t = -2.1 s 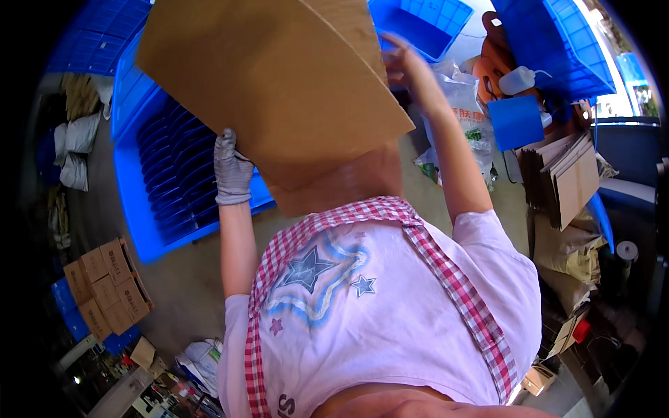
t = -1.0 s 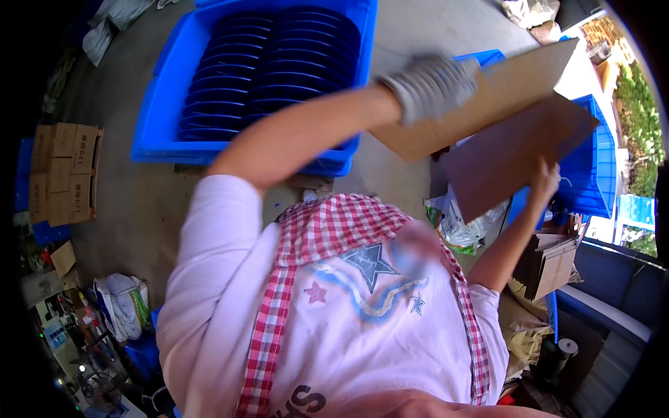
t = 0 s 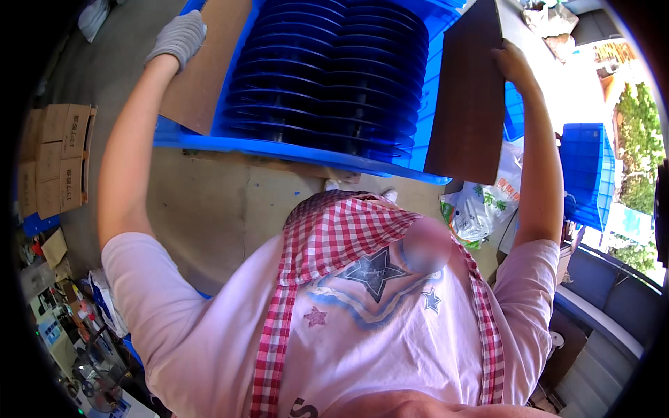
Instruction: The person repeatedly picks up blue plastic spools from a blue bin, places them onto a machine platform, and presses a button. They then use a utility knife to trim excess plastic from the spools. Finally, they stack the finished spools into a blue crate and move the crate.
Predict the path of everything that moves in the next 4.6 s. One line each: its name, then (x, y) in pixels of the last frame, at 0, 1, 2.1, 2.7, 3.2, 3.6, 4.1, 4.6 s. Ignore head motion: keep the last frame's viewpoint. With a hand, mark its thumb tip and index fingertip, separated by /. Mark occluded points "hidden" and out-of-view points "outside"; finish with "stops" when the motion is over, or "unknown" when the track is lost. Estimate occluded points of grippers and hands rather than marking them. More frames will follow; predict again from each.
brown cardboard sheet: (209, 65) (234, 75) (235, 50) (246, 63) (224, 80) hidden hidden hidden
brown cardboard sheet: (468, 99) (434, 124) (440, 64) (440, 64) (440, 64) hidden hidden hidden
left hand: (198, 24)/(192, 21) (233, 40)/(244, 9) (230, 102)/(215, 85) (239, 101)/(226, 88) (213, 100)/(211, 93) (167, 56)/(169, 51) (505, 101)/(505, 98) (458, 119)/(461, 120)
right hand: (483, 48)/(486, 49) (431, 71)/(439, 53) (252, 26)/(236, 19) (245, 44)/(246, 43) (266, 32)/(259, 21) (499, 185)/(496, 179) (476, 223)/(473, 219) (489, 195)/(486, 192)

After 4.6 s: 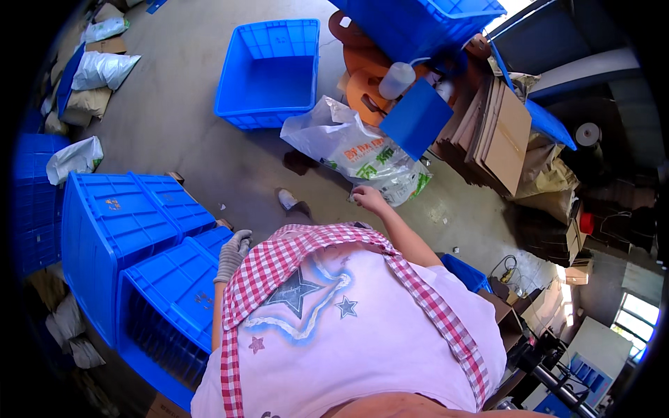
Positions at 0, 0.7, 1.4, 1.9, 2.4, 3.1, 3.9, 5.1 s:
open blue plastic crate: (270, 75) (269, 81) (241, 97) (236, 181) (315, 278) (364, 315) (365, 409) (329, 397)
left hand: (245, 241)/(248, 234) (301, 294)/(304, 293) (333, 271)/(331, 270) (315, 272)/(313, 270) (371, 284)/(363, 273) (412, 311)/(409, 296) (388, 389)/(385, 383) (337, 413)/(338, 415)
right hand: (355, 196)/(354, 191) (288, 113)/(287, 106) (248, 64)/(250, 66) (252, 119)/(250, 121) (358, 276)/(343, 279) (378, 304)/(367, 308) (327, 387)/(319, 384) (354, 368)/(352, 365)

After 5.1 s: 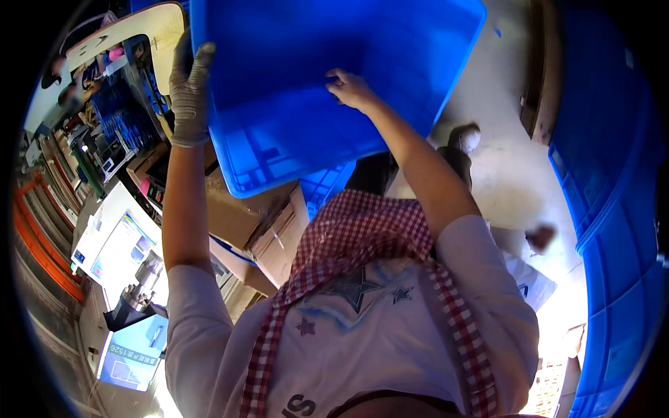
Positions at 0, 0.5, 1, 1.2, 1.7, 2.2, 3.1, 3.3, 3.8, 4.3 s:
open blue plastic crate: (324, 84) (254, 19) (156, 60) (218, 94) (292, 87) (256, 75) (292, 64) (236, 171) outside hidden
large blue plastic sheet with a hole: hidden (412, 24) (416, 27) (399, 81) (618, 273) (566, 301) (483, 338) (444, 391) (467, 390) (521, 404)
left hand: (213, 45)/(199, 26) (322, 58)/(259, 29) (318, 49)/(259, 27) (288, 41)/(236, 23) (220, 32)/(210, 18) (218, 55)/(217, 58) (287, 140)/(287, 132) (337, 132)/(337, 105) (489, 362)/(499, 354) (536, 410)/(533, 411)
right hand: (325, 84)/(327, 73) (281, 14)/(287, 6) outside (511, 34)/(484, 22) unknown

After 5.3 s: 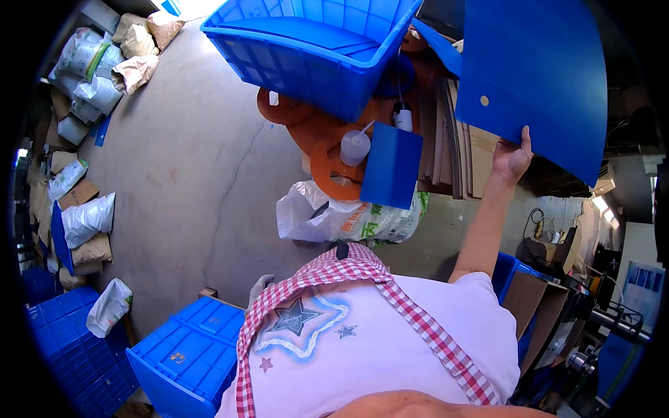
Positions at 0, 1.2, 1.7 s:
left hand: (272, 284)/(272, 278) (277, 290)/(278, 285) (277, 298)/(277, 293)
right hand: (525, 127)/(527, 117) (462, 40)/(459, 33) (238, 5)/(228, 7)

